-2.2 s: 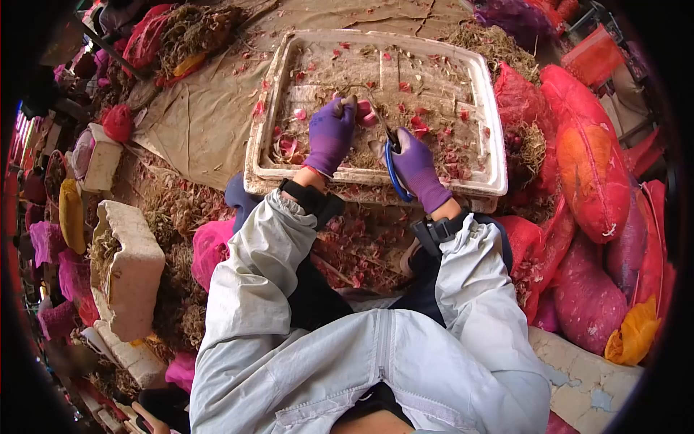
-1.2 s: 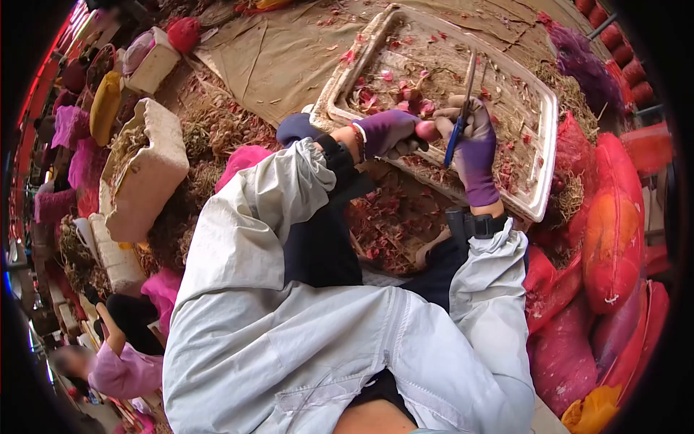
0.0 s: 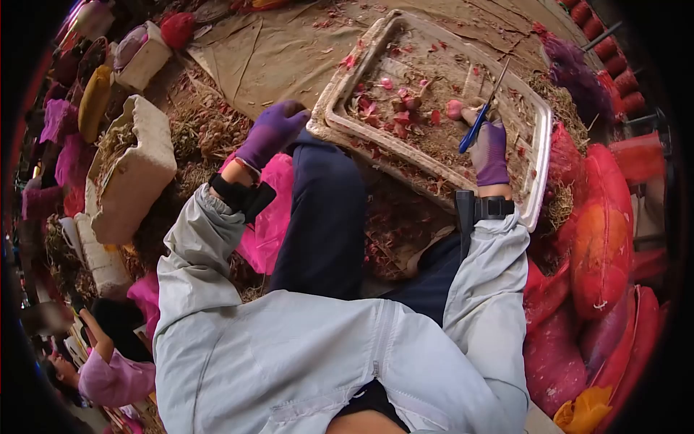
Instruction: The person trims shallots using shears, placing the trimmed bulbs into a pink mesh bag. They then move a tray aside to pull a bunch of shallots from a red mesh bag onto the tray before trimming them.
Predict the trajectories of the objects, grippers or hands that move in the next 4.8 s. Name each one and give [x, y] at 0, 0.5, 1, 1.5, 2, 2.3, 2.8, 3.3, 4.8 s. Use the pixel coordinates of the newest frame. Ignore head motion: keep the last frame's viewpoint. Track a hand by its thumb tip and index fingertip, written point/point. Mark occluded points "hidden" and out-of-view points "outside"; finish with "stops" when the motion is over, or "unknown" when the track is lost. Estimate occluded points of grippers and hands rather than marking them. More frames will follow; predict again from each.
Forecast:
blue-handled shears: [485, 110] [516, 134] [496, 129] [487, 129] [485, 128] [492, 128] [503, 135] [517, 137] [472, 144]
small pink shallot: [454, 110] [484, 127] [469, 130] [459, 119] [455, 123] [466, 122] [472, 130] [474, 130] [451, 109]
left hand: [308, 114]/[306, 116] [473, 114]/[472, 124] [462, 117]/[466, 123] [462, 113]/[460, 119] [446, 109]/[449, 114] [472, 131]/[468, 129] [472, 126]/[471, 128] [469, 123]/[474, 122] [453, 108]/[454, 118]
right hand: [466, 110]/[469, 106] [500, 131]/[507, 120] [481, 136]/[491, 119] [473, 124]/[485, 128] [468, 133]/[481, 120] [475, 129]/[489, 118] [486, 129]/[498, 124] [503, 135]/[510, 134] [456, 149]/[474, 132]

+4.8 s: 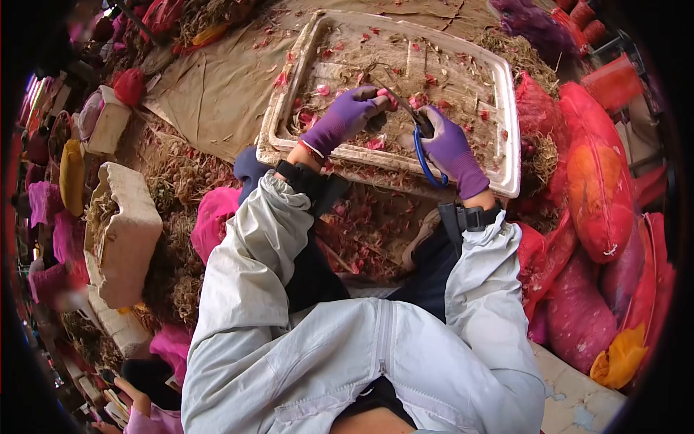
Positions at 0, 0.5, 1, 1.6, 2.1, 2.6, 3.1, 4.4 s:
blue-handled shears: [420, 128] [424, 110] [408, 116] [414, 111] [416, 112] [407, 123] [418, 117] [429, 90]
small pink shallot: [386, 99] [259, 96] hidden hidden hidden hidden hidden hidden
small shallot with dry stem: hidden hidden hidden hidden [351, 70] [367, 84] [407, 120] [265, 77]
left hand: [387, 97]/[392, 106] [257, 99]/[269, 102] [248, 230]/[247, 218] [326, 95]/[331, 73] [355, 76]/[350, 71] [377, 94]/[378, 98] [414, 142]/[419, 125] [268, 81]/[269, 75]
right hand: [401, 139]/[420, 113] [408, 120]/[420, 108] [395, 128]/[407, 119] [398, 125]/[417, 106] [405, 124]/[420, 105] [402, 131]/[412, 108] [402, 121]/[408, 110] [412, 102]/[439, 86]

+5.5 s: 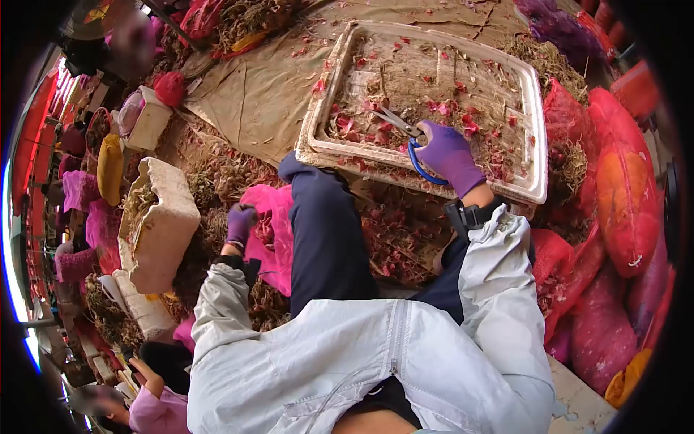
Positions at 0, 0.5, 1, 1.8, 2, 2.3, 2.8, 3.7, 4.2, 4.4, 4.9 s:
blue-handled shears: [414, 135] [425, 124] [449, 98] [467, 101] [462, 105] [466, 103] [478, 113] [431, 113] [451, 112] [450, 107] [462, 110]
reddish shallot with long stem: [383, 104] [383, 104] [432, 101] [439, 102] [436, 108] [436, 107] [447, 110] [399, 89] [402, 90] [425, 103] [439, 107]
left hand: [256, 207]/[256, 207] [351, 104]/[351, 86] [428, 105]/[423, 98] [425, 91]/[427, 90] [435, 111]/[440, 108] [439, 117]/[444, 117] [440, 117]/[438, 101] [388, 83]/[400, 85] [390, 81]/[401, 80] [421, 94]/[427, 102] [436, 105]/[445, 107]
right hand: [415, 143]/[420, 132] [425, 131]/[434, 123] [435, 103]/[441, 104] [446, 106]/[453, 98] [443, 104]/[454, 97] [449, 100]/[459, 96] [461, 106]/[458, 109] [421, 131]/[440, 100] [433, 112]/[445, 109] [432, 112]/[439, 104] [446, 111]/[449, 107]

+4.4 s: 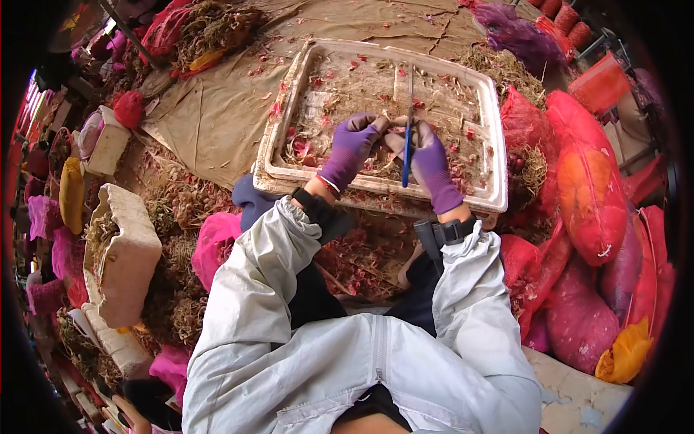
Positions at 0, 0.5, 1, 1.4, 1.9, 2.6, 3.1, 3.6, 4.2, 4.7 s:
blue-handled shears: [409, 128] [422, 130] [405, 143] [431, 120] [394, 139] [427, 127] [412, 131] [445, 124] [421, 131] [414, 125]
reddish shallot with long stem: [384, 126] [398, 128] [371, 113] [333, 109] hidden hidden hidden hidden hidden hidden
reddish shallot with dry skin: hidden hidden hidden [397, 154] [400, 143] [404, 126] [387, 131] [380, 129] [377, 118] [388, 128]
left hand: [380, 117]/[386, 124] [395, 127]/[403, 128] [372, 117]/[375, 112] [326, 112]/[333, 109] [225, 259]/[230, 263] [402, 139]/[404, 116] [386, 125]/[393, 131] [383, 127]/[387, 110] [364, 113]/[373, 105] [390, 137]/[388, 121]
right hand: [391, 134]/[398, 126] [406, 133]/[408, 128] [392, 152]/[404, 139] [411, 127]/[429, 113] [401, 146]/[399, 128] [409, 133]/[412, 127] [399, 138]/[406, 125] [425, 124]/[431, 119] [403, 131]/[406, 138] [399, 142]/[406, 124]

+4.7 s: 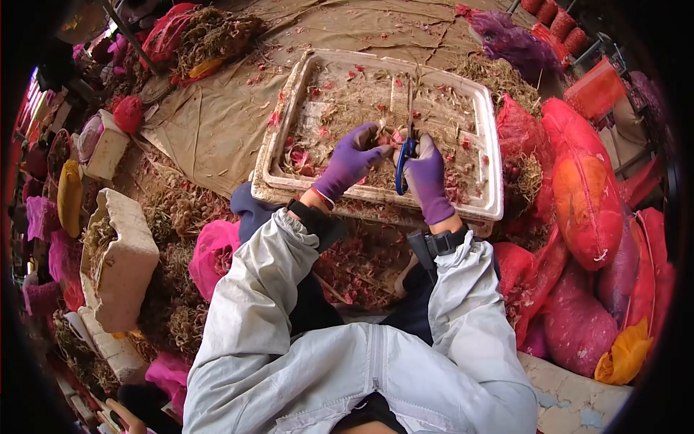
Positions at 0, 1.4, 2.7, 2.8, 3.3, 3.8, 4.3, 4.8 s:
blue-handled shears: [410, 136] [415, 138] [402, 151] [400, 152] [404, 161] [424, 137] [408, 137] [421, 138]
reddish shallot with dry skin: [385, 139] [389, 139] [345, 116] [344, 117] [347, 130] [365, 138] [391, 155] [390, 147]
left hand: [387, 148]/[384, 132] [388, 147]/[382, 125] [344, 120]/[343, 94] [343, 120]/[341, 92] [344, 132]/[347, 105] [360, 147]/[369, 131] [391, 159]/[399, 133] [389, 156]/[393, 131]
right hand: [395, 153]/[402, 135] [398, 144]/[410, 140] [399, 165]/[406, 140] [398, 166]/[405, 141] [397, 176]/[404, 152] [408, 152]/[417, 135] [403, 148]/[406, 129] [404, 149]/[410, 133]

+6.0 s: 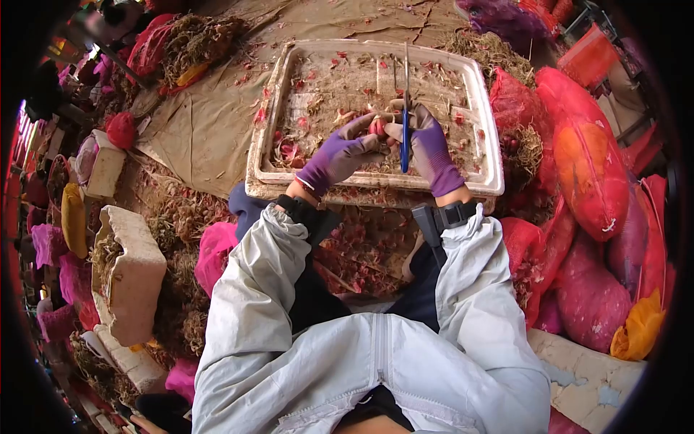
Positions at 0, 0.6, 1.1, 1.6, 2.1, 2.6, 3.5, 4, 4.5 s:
blue-handled shears: [406, 113] [437, 108] [386, 131] [403, 119] [396, 124] [366, 144] [422, 112] [364, 143] [387, 127]
reddish shallot with dry skin: [378, 127] [381, 119] [350, 108] [377, 114] [364, 119] [333, 105] [322, 112] [337, 115] [340, 124]
left hand: [376, 137]/[381, 120] [367, 120]/[378, 116] [340, 110]/[350, 103] [366, 121]/[378, 113] [357, 113]/[365, 116] [316, 95]/[335, 104] [325, 102]/[326, 109] [320, 104]/[337, 114] [336, 117]/[348, 116]
right hand: [388, 129]/[393, 109] [417, 114]/[427, 100] [370, 140]/[391, 132] [383, 126]/[388, 122] [387, 134]/[379, 130] [350, 168]/[374, 123] [401, 115]/[405, 111] [356, 157]/[373, 130] [366, 135]/[383, 127]

